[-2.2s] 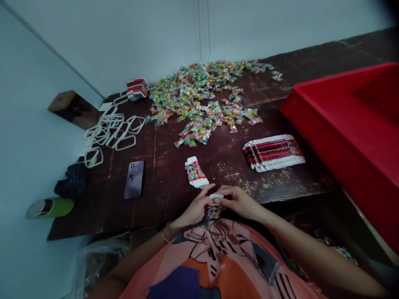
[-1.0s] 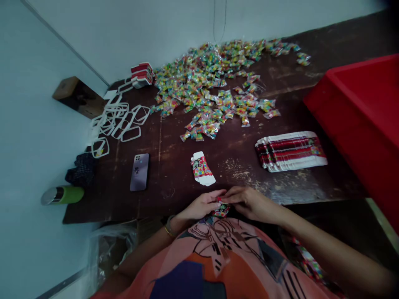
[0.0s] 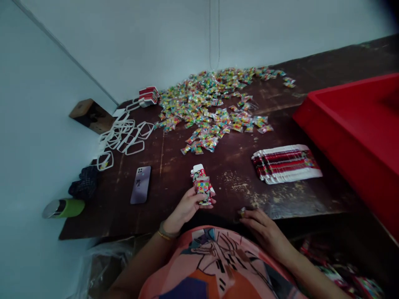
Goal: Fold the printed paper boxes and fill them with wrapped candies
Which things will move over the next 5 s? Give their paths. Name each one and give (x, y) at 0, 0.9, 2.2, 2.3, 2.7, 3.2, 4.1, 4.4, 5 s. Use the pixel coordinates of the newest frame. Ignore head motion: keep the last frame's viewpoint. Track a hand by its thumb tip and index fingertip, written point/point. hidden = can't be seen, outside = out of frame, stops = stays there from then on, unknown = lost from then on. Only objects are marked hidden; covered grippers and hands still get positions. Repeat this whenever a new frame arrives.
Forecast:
colorful printed paper box: (203, 190) (217, 202) hidden hidden hidden hidden hidden hidden hidden
colorful printed paper box: (198, 174) (198, 174) (198, 174) (202, 181) (206, 185) (205, 197) (217, 222) (217, 228) (212, 219)
left hand: (207, 194)/(209, 188) (214, 192)/(224, 198) (198, 179)/(191, 171) (201, 184)/(193, 174) (206, 192)/(200, 180) (220, 206)/(219, 188) (219, 219)/(217, 204) (216, 213)/(218, 209) (215, 220)/(216, 194)
right hand: (247, 226)/(237, 218) (228, 194)/(223, 188) unknown

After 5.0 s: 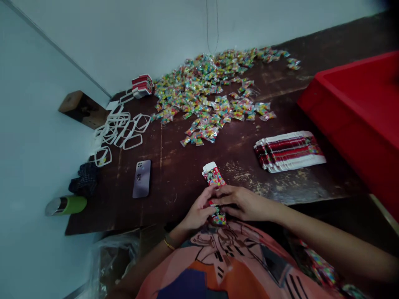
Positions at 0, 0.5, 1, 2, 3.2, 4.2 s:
colorful printed paper box: (218, 213) (195, 187) (213, 167) (232, 193) hidden hidden
colorful printed paper box: (214, 176) (214, 176) (214, 176) (214, 176) (214, 176) (207, 168)
small wrapped candy: hidden (240, 126) (241, 198) hidden hidden hidden
left hand: (218, 212)/(218, 186) (195, 195)/(192, 191) (215, 174)/(217, 167) (230, 197)/(234, 193) (206, 178)/(210, 175) (203, 181)/(198, 170)
right hand: (224, 211)/(212, 210) (231, 136)/(236, 126) (250, 216)/(239, 207) (233, 194)/(230, 189) (273, 223)/(268, 220) (211, 172)/(213, 168)

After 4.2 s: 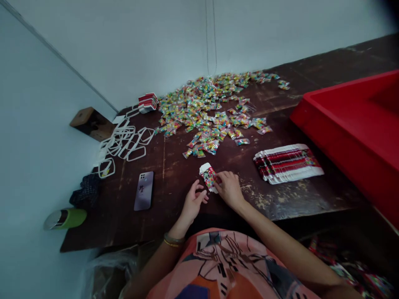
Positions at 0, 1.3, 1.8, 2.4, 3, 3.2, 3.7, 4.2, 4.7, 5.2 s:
colorful printed paper box: (209, 178) (225, 215) (230, 215) (229, 229) (226, 226) (220, 221) (196, 200) (230, 208) (225, 209) (223, 216)
small wrapped candy: (242, 141) (242, 141) (242, 141) (242, 141) (242, 141) (242, 141) (245, 189) (231, 199) (224, 199) hidden
left hand: (206, 191)/(201, 180) (233, 223)/(226, 219) (229, 212)/(221, 200) (225, 216)/(224, 200) (223, 223)/(223, 200) (217, 220)/(219, 201) (200, 209)/(202, 201) (234, 217)/(232, 202) (232, 219)/(228, 204) (221, 210)/(227, 210)
right hand: (214, 182)/(215, 178) (225, 214)/(225, 212) (232, 210)/(233, 203) (226, 213)/(229, 218) (230, 223)/(219, 220) (232, 160)/(228, 157) (245, 196)/(241, 186) (239, 198)/(237, 193) (227, 195)/(227, 200) (226, 213)/(222, 208)

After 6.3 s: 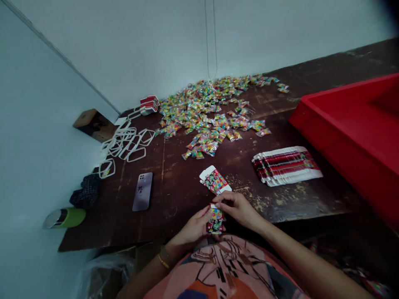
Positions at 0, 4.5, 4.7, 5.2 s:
colorful printed paper box: (216, 181) hidden (211, 218) (207, 227)
small wrapped candy: hidden hidden (207, 147) (245, 196)
left hand: (213, 211)/(219, 208) (215, 221)/(223, 204) (209, 214)/(216, 201) (205, 230)/(209, 215)
right hand: (216, 204)/(214, 204) (218, 219)/(216, 222) (209, 157)/(204, 151) (248, 196)/(240, 186)

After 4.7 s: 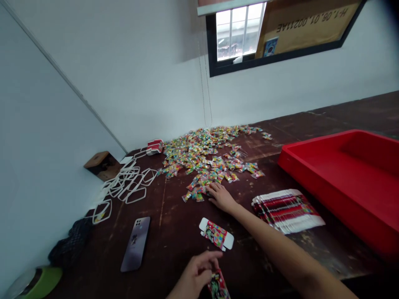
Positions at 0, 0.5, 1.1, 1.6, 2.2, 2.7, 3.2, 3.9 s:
colorful printed paper box: (218, 283) (213, 298) (226, 265) (225, 259) (225, 250) (228, 257) (234, 265) hidden
small wrapped candy: (209, 190) (253, 250) hidden hidden hidden hidden hidden hidden
left hand: (215, 276)/(221, 257) outside/(214, 279) (233, 277)/(231, 252) (222, 249)/(232, 254) (225, 249)/(231, 238) (234, 259)/(237, 253) (241, 258)/(245, 254) (209, 235)/(212, 235)
right hand: (212, 200)/(207, 194) (256, 251)/(246, 237) (228, 244)/(227, 246) (237, 250)/(229, 243) (232, 254)/(220, 249) (235, 245)/(228, 245) (243, 257)/(233, 247) (252, 259)/(246, 249)

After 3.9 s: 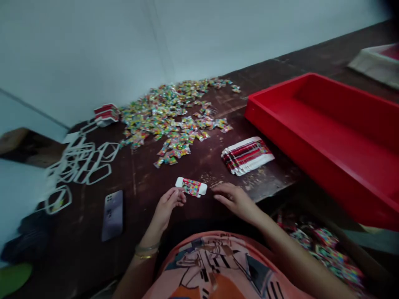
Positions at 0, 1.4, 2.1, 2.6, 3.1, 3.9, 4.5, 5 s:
colorful printed paper box: (191, 187) (202, 218) (205, 229) (200, 226) (169, 224) (197, 217) (196, 212) (197, 211)
small wrapped candy: hidden hidden hidden hidden (189, 179) (195, 202) hidden hidden
left hand: (180, 192)/(184, 191) (201, 211)/(193, 199) (201, 218)/(203, 203) (201, 221)/(198, 200) (171, 228)/(176, 217) (207, 220)/(204, 211) (192, 204)/(202, 202) (193, 201)/(202, 200)
right hand: (217, 198)/(213, 193) (205, 210)/(203, 201) (200, 214)/(202, 222) (195, 202)/(189, 203) (192, 202)/(185, 188) (201, 205)/(193, 202) (202, 204)/(199, 195) (202, 204)/(200, 200)

